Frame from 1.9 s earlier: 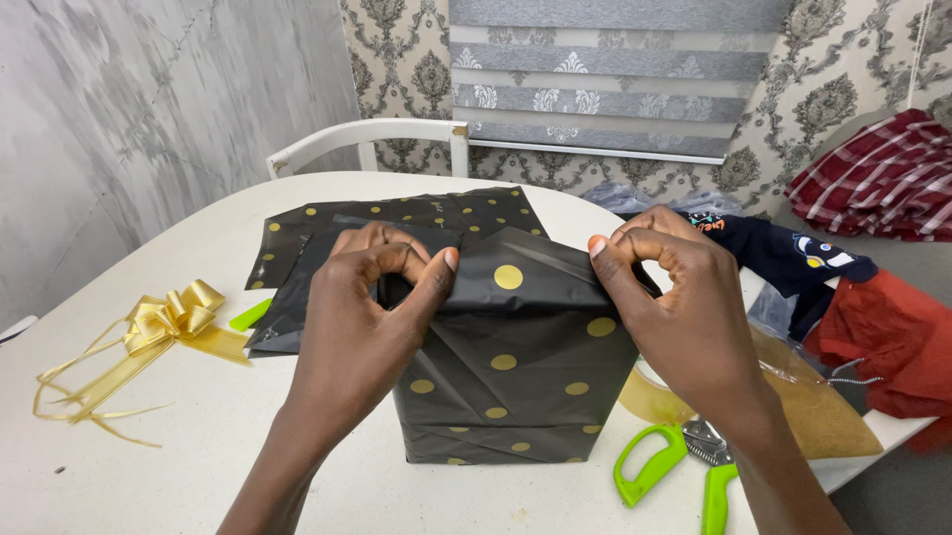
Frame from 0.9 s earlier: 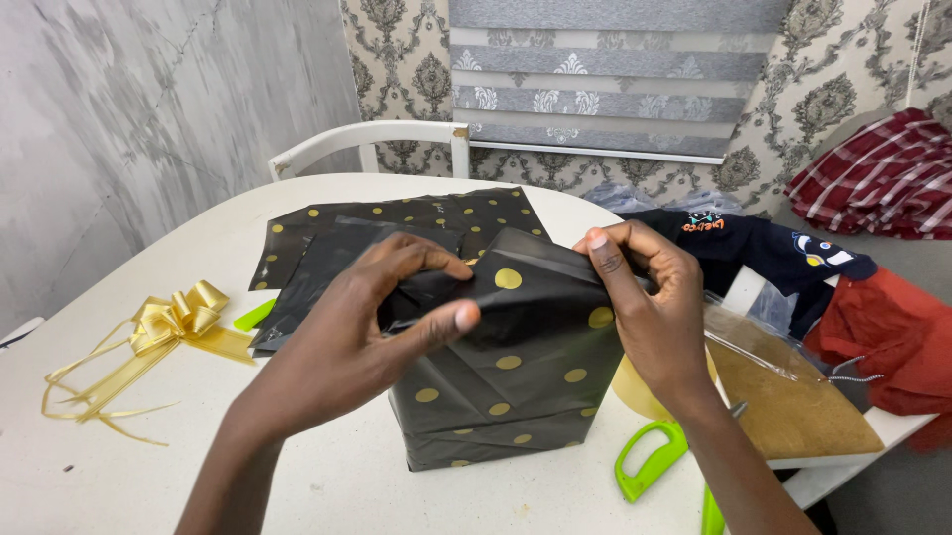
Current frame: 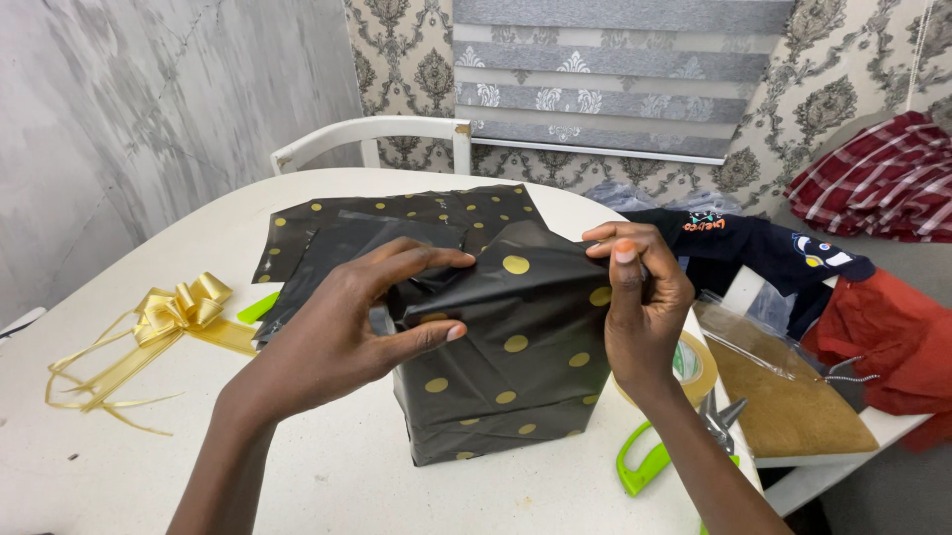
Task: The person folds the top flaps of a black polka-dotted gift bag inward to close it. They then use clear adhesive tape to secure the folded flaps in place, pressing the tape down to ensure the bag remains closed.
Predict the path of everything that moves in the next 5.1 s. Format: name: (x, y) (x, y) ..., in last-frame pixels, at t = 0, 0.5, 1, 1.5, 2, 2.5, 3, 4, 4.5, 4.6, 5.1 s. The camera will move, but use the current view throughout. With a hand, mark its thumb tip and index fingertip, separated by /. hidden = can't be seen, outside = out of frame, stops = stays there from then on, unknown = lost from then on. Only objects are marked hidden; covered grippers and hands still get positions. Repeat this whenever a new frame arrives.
black gift bag with gold polka dots: (503, 345) (513, 379) (558, 380) (554, 376) (555, 381) (526, 349) (511, 334) (481, 334) (474, 319) (475, 323) (476, 329)
left hand: (464, 340)/(467, 265) (429, 284)/(470, 258) (498, 323)/(561, 284) (521, 356)/(545, 289) (524, 360)/(541, 284) (435, 359)/(470, 250) (446, 316)/(446, 228) (410, 273)/(417, 231) (400, 245)/(403, 225) (405, 242)/(402, 226) (417, 244)/(400, 236)
right hand: (621, 243)/(595, 258) (612, 213)/(584, 247) (581, 192)/(540, 230) (636, 185)/(526, 197) (536, 412)/(596, 316) (561, 419)/(563, 347) (588, 319)/(600, 263) (543, 260)/(535, 223) (533, 234)/(530, 200) (534, 234)/(533, 200) (520, 228)/(538, 210)

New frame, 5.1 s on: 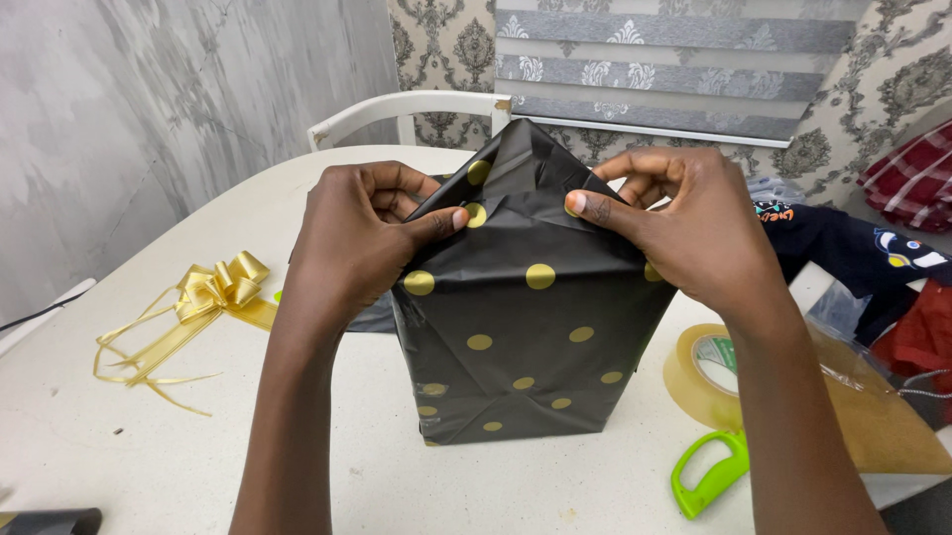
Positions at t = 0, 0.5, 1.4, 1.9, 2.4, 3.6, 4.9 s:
left hand: (464, 220)/(445, 212) (463, 203)/(455, 181) (458, 250)/(476, 222) (469, 245)/(477, 228) (438, 197)/(463, 202) (444, 195)/(467, 187) (471, 233)/(470, 197)
right hand: (576, 207)/(595, 186) (567, 198)/(578, 166) (584, 264)/(580, 234) (586, 201)/(572, 200) (595, 200)/(572, 188) (581, 186)/(581, 183) (545, 233)/(549, 195)

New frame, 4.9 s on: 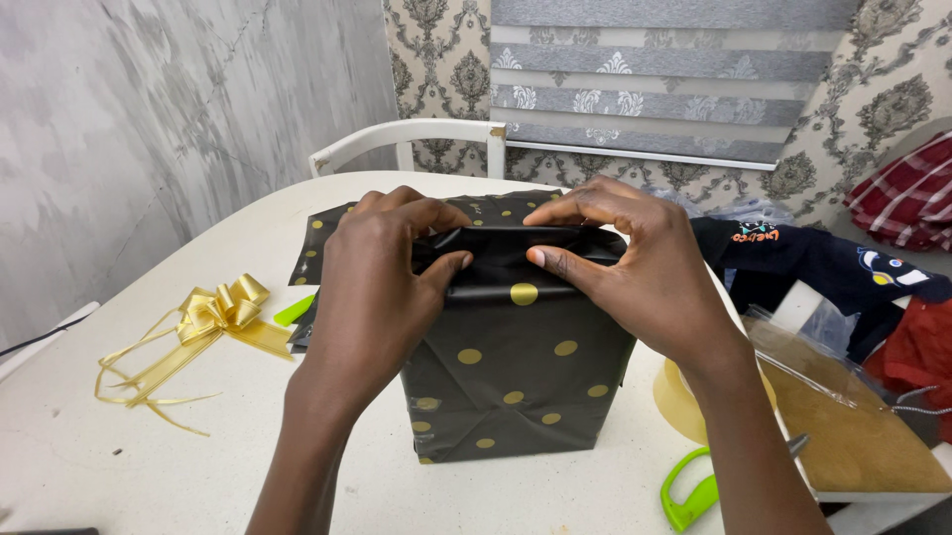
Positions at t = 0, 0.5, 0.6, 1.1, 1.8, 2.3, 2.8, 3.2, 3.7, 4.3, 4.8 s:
black gift bag with gold polka dots: (512, 342) (516, 355) (516, 355) (512, 362) (505, 359) (519, 388) (542, 411) (519, 417) (523, 453) (525, 462) (530, 460)
left hand: (462, 263)/(461, 229) (461, 280)/(472, 250) (462, 286)/(473, 255) (469, 341)/(463, 272) (439, 362)/(447, 295) (480, 363)/(457, 284) (498, 421)/(513, 342) (438, 459)/(445, 401) (436, 521)/(448, 473) (453, 527)/(467, 475) (462, 528)/(488, 488)
right hand: (532, 263)/(535, 227) (570, 275)/(558, 249) (569, 282)/(557, 255) (536, 343)/(556, 273) (525, 350)/(523, 282) (546, 359)/(526, 313) (563, 404)/(559, 360) (574, 439)/(572, 394) (581, 477)/(580, 455) (583, 495)/(593, 441) (581, 483)/(574, 466)

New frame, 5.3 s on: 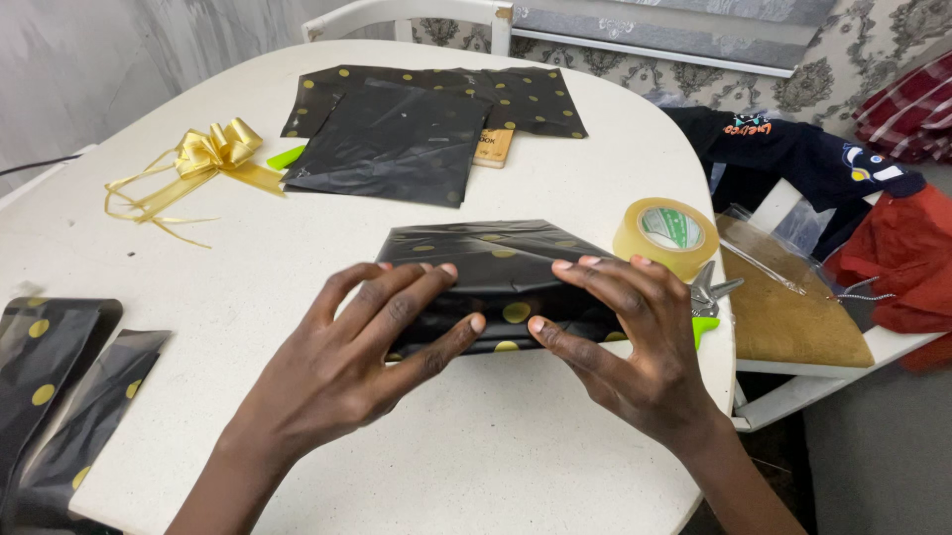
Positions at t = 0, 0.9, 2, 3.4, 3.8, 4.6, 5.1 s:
black gift bag with gold polka dots: (503, 285) (469, 287) (467, 278) (468, 330) stops
roll of clear adhesive tape: (665, 241) (665, 241) (665, 241) (665, 241) (665, 241) (634, 178) (457, 259)
left hand: (427, 362)/(477, 323) (416, 410)/(445, 387) (461, 367)/(462, 320) (459, 276)/(447, 230) (504, 254)/(500, 214) (519, 247)/(514, 212) (458, 203)/(470, 217)
right hand: (547, 344)/(532, 333) (528, 403)/(508, 387) (490, 377)/(493, 323) (671, 232)/(699, 213) (723, 238)/(764, 215) (639, 172)/(655, 162) (458, 232)/(459, 227)

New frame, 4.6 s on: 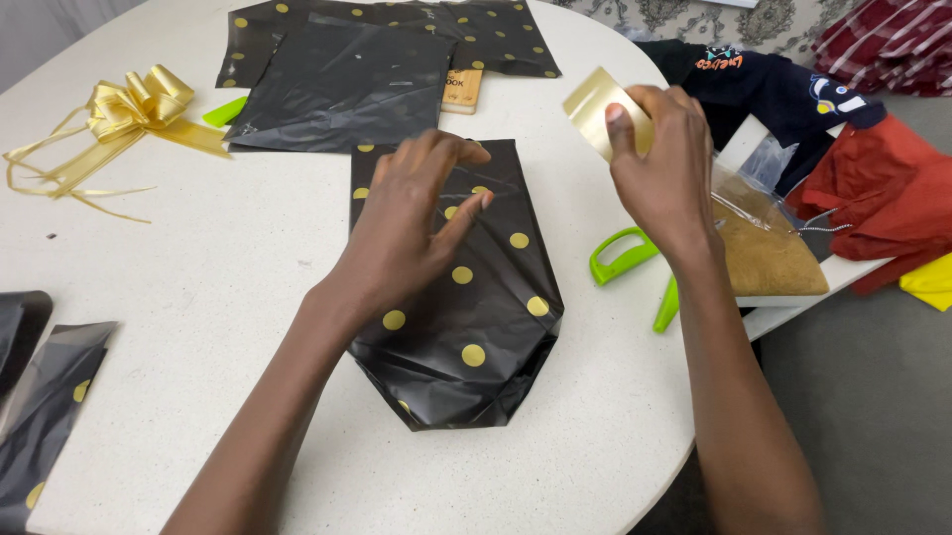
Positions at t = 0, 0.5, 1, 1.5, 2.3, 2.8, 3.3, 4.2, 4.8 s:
roll of clear adhesive tape: (611, 116) (429, 219) (417, 208) (429, 198) (405, 187) (416, 180) (415, 165) (404, 235) (445, 235)
left hand: (489, 201)/(480, 161) (417, 151)/(432, 169) (391, 138)/(385, 199) (376, 145)/(390, 209) (338, 134)/(384, 202) (342, 132)/(402, 188) (431, 172)/(425, 162) (376, 143)/(395, 215) (415, 161)/(445, 169)
right hand: (613, 111)/(628, 100) (419, 186)/(420, 181) (428, 184)/(456, 125) (462, 155)/(460, 141) (416, 224)/(441, 145) (418, 241)/(389, 190) (458, 180)/(463, 130) (415, 273)/(426, 231) (432, 239)/(449, 205)

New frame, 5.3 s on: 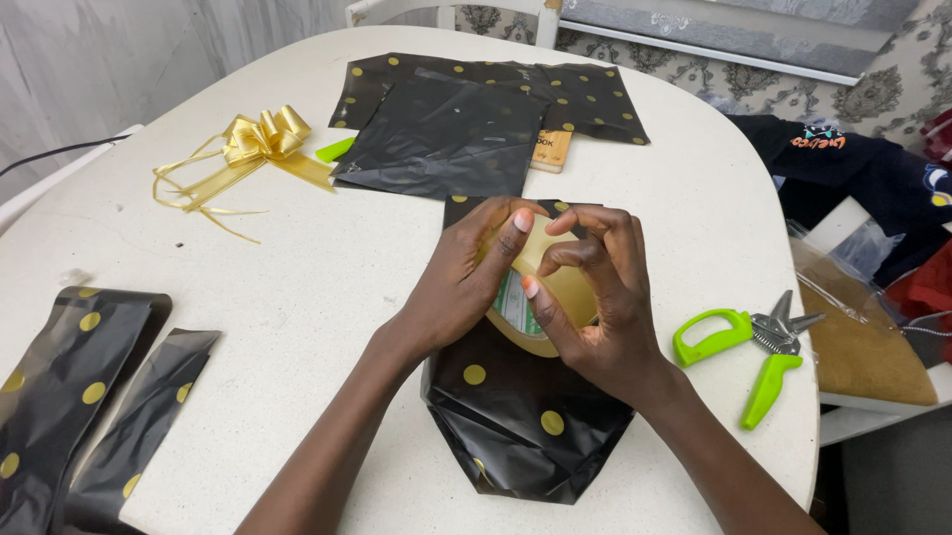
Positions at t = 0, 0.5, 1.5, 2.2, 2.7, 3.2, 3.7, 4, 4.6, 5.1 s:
roll of clear adhesive tape: (543, 285) (538, 288) (561, 256) (549, 254) (546, 256) (537, 258) (546, 253) (557, 220) (585, 232) (578, 232)
left hand: (526, 218)/(542, 226) (522, 216)/(543, 226) (593, 329)/(572, 264) (545, 312)/(536, 241) (536, 312)/(533, 239) (558, 302)/(537, 242) (554, 290)/(534, 235) (555, 286)/(549, 228) (562, 275)/(538, 208) (514, 232)/(514, 228)
right hand: (526, 288)/(547, 268) (523, 287)/(549, 268) (589, 211)/(601, 204) (569, 237)/(569, 203) (572, 234)/(571, 213) (576, 224)/(591, 222) (621, 201)/(645, 165) (624, 208)/(616, 187) (588, 234)/(560, 216) (577, 242)/(555, 226)

